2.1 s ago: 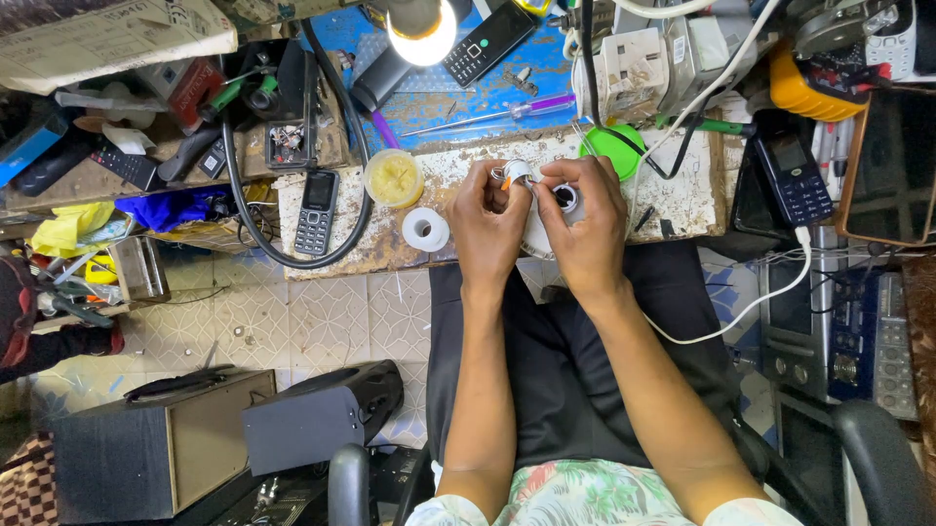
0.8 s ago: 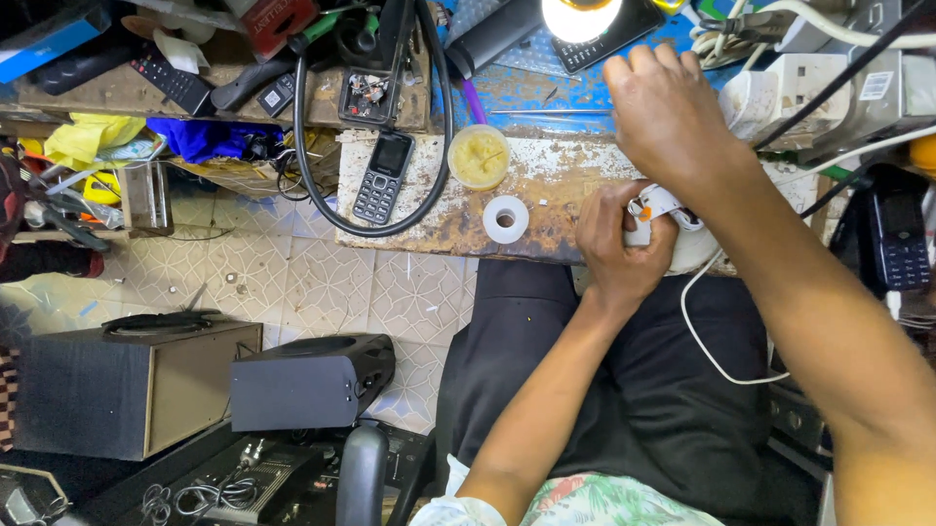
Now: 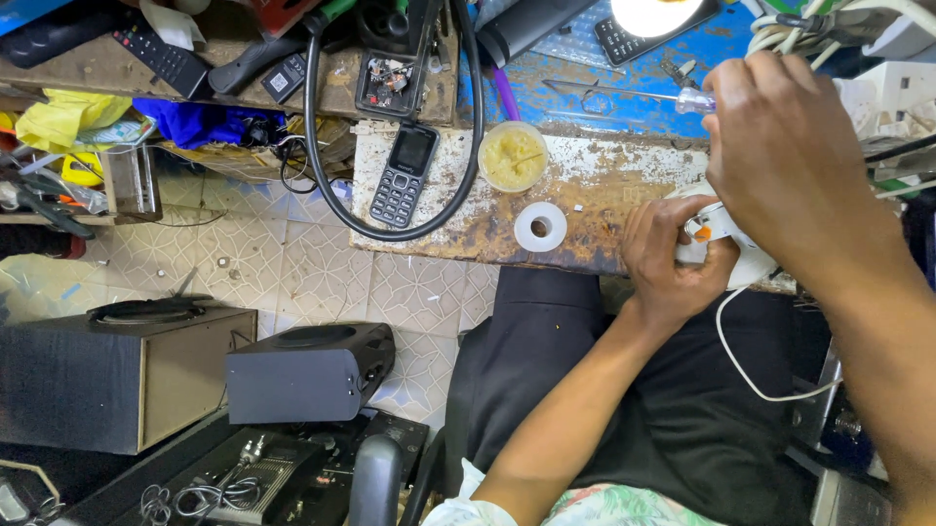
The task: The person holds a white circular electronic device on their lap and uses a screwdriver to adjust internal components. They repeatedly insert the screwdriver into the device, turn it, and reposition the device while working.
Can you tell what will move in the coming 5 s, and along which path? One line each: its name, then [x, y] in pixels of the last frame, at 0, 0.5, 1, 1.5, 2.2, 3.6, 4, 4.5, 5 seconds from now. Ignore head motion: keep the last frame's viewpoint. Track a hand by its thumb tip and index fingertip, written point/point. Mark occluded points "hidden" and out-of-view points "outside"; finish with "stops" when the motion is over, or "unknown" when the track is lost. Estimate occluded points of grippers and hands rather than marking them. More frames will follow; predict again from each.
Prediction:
white round bulb housing with wired cap: [727, 241] [689, 231] [738, 233] [741, 233] [749, 247] [686, 372] [669, 354] [656, 337] [646, 328]
purple-handled screwdriver: [665, 98] [608, 176] [459, 309] [838, 312] [809, 284] [685, 404] [712, 349] [549, 141] [561, 90]
small tub of yellow flux paste: [513, 156] [513, 156] [513, 156] [513, 156] [513, 156] [513, 156] [513, 156] [513, 156] [564, 93]
left hand: [708, 234]/[712, 203] [695, 220]/[693, 209] [715, 217]/[719, 189] [743, 234]/[746, 207] [724, 237]/[725, 213] [656, 382]/[661, 366] [649, 356]/[652, 339] [644, 335]/[644, 324] [631, 337]/[633, 316]
right hand: [714, 124]/[716, 98] [697, 224]/[650, 167] [507, 335]/[511, 313] [826, 338]/[808, 312] [770, 326]/[757, 308] [713, 457]/[702, 392] [718, 382]/[712, 348] [546, 190]/[569, 109] [545, 138]/[574, 37]

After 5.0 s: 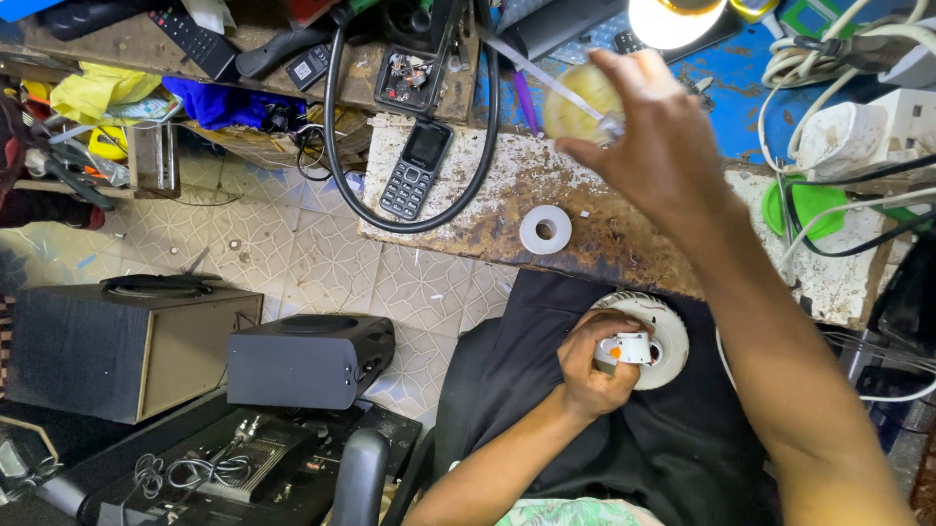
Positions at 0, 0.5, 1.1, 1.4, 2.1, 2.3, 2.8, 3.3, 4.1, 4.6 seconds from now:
white round bulb housing with wired cap: [643, 342] [643, 346] [648, 345] [651, 345] [658, 345] stops
purple-handled screwdriver: [578, 102] [646, 141] [664, 213] [635, 212] [638, 215] [679, 261] [728, 390] [733, 393] [732, 397] [782, 396]
small tub of yellow flux paste: [581, 105] [655, 145] stops
left hand: [627, 350]/[631, 329] [628, 352]/[633, 330] [627, 333]/[637, 298] [621, 333]/[647, 305] [633, 326]/[660, 324] [636, 322]/[653, 320] [623, 302]/[620, 280] [616, 302]/[625, 295] [619, 304]/[630, 300] [626, 307]/[635, 303]
right hand: [558, 148]/[593, 52] [631, 175]/[677, 98] [684, 252]/[666, 212] [649, 244]/[637, 213] [653, 246]/[637, 220] [690, 296]/[682, 266] [746, 434]/[744, 405] [751, 439]/[749, 410] [750, 439]/[747, 412] [815, 428]/[828, 401]

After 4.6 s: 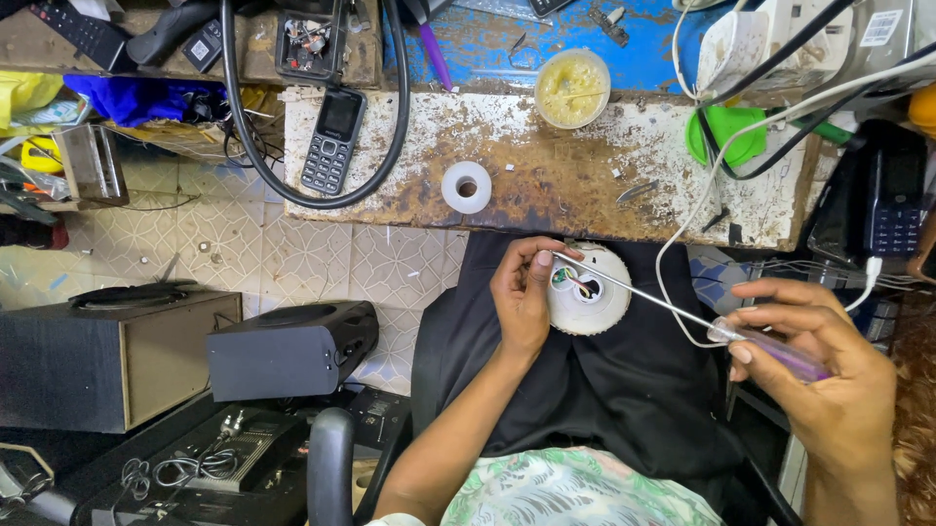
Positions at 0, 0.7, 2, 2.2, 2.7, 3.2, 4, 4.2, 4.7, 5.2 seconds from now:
white round bulb housing with wired cap: [588, 288] [596, 292] [597, 308] [599, 305] [598, 298] stops
purple-handled screwdriver: [702, 321] [727, 312] [706, 322] [661, 263] [597, 182] [582, 171] stops
left hand: [547, 253]/[559, 249] [567, 278]/[581, 252] [559, 309]/[570, 290] [564, 305]/[569, 284] [564, 297]/[566, 277] [566, 296]/[570, 275] [569, 296]/[573, 272] [564, 297]/[577, 267] [558, 298]/[578, 262] [556, 296]/[573, 261]
right hand: [733, 348]/[743, 320] [771, 329]/[785, 330] [753, 344]/[756, 339] [705, 284]/[707, 278] [617, 206]/[620, 192] [616, 194]/[605, 190] [592, 301]/[590, 299] [594, 297]/[592, 299] [595, 298]/[589, 294] [590, 301]/[587, 301]

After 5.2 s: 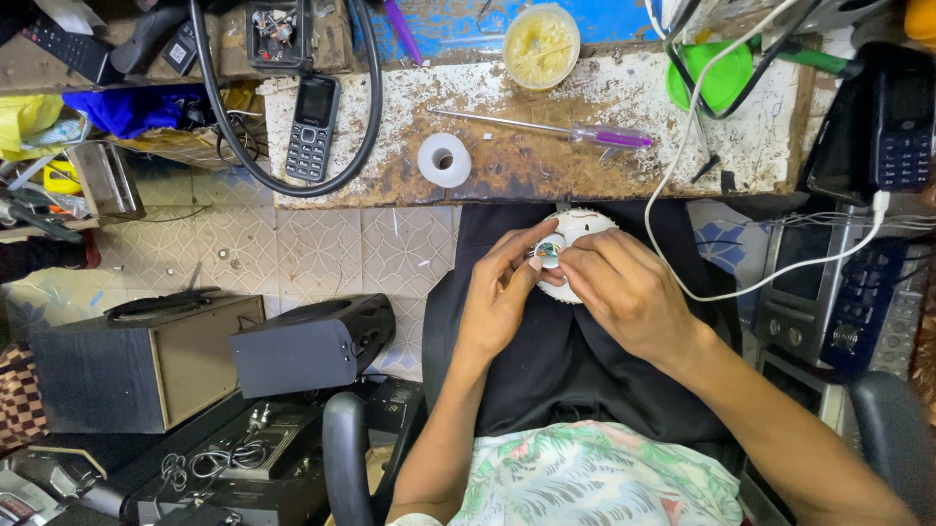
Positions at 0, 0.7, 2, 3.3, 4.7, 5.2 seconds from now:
white round bulb housing with wired cap: [570, 253] [568, 253] [575, 255] [583, 258] [576, 270] [575, 274]
purple-handled screwdriver: [556, 129] [556, 129] [556, 129] [559, 129] [730, 327] [670, 392]
left hand: [535, 259]/[550, 222] [541, 257]/[552, 221] [546, 253]/[557, 233] [543, 256]/[555, 236] [537, 269]/[545, 247] [536, 272]/[533, 257]
right hand: [564, 259]/[561, 259] [557, 252]/[559, 257] [568, 267]/[578, 258] [618, 170]/[623, 137] [801, 382]/[826, 353] [709, 453]/[733, 434]

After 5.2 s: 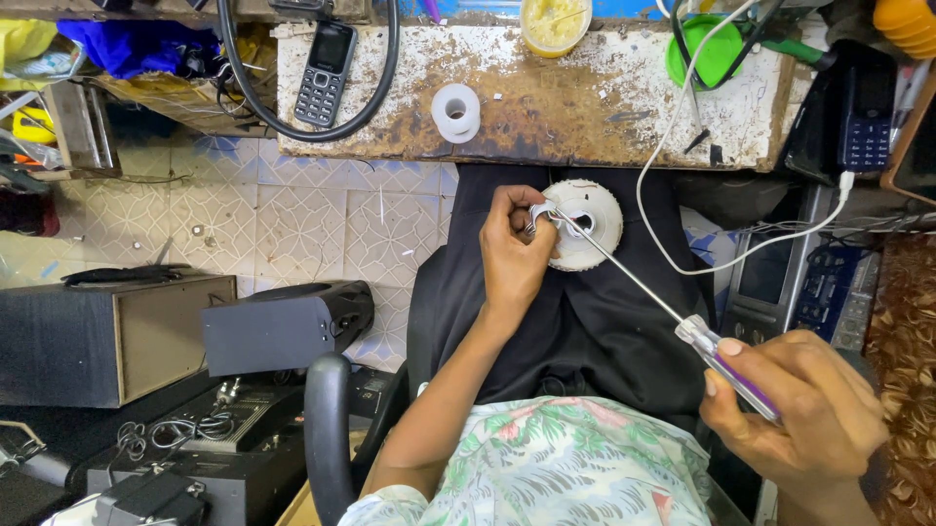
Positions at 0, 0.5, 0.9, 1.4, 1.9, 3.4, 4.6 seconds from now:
purple-handled screwdriver: [673, 314] [652, 337] [646, 331] [649, 319] [638, 323] [659, 330] [588, 103]
right hand: [708, 368]/[730, 351] [682, 398]/[697, 380] [677, 384]/[692, 369] [685, 371]/[699, 351] [662, 372]/[672, 355] [688, 392]/[702, 379] [634, 134]/[630, 101]

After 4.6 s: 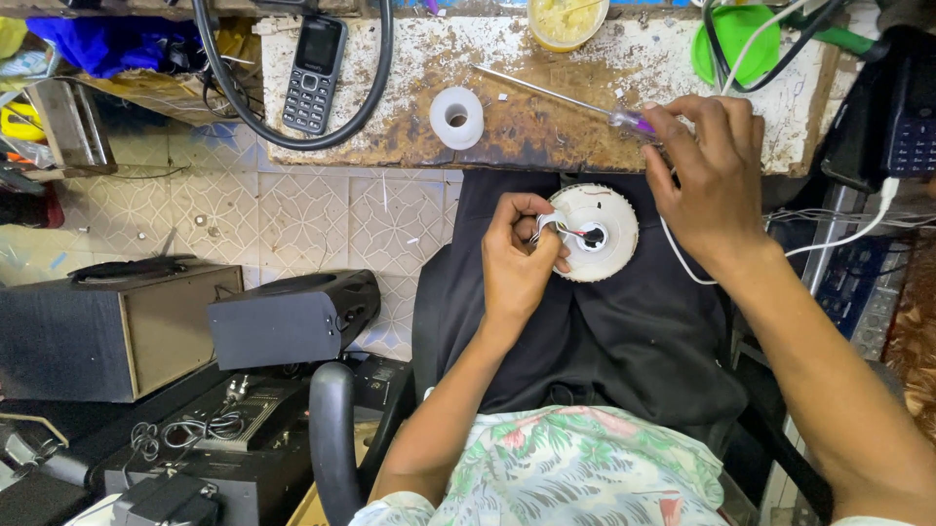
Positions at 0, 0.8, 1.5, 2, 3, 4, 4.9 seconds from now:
white round bulb housing with wired cap: [592, 232] [575, 231] [573, 231] [579, 234] [579, 231] [577, 226] [574, 224]
right hand: [651, 143]/[647, 110] [570, 220]/[586, 225] [566, 228]/[582, 224] [570, 227]/[578, 222] [588, 237]/[578, 231] [573, 233]/[587, 226] [574, 230]/[593, 234]

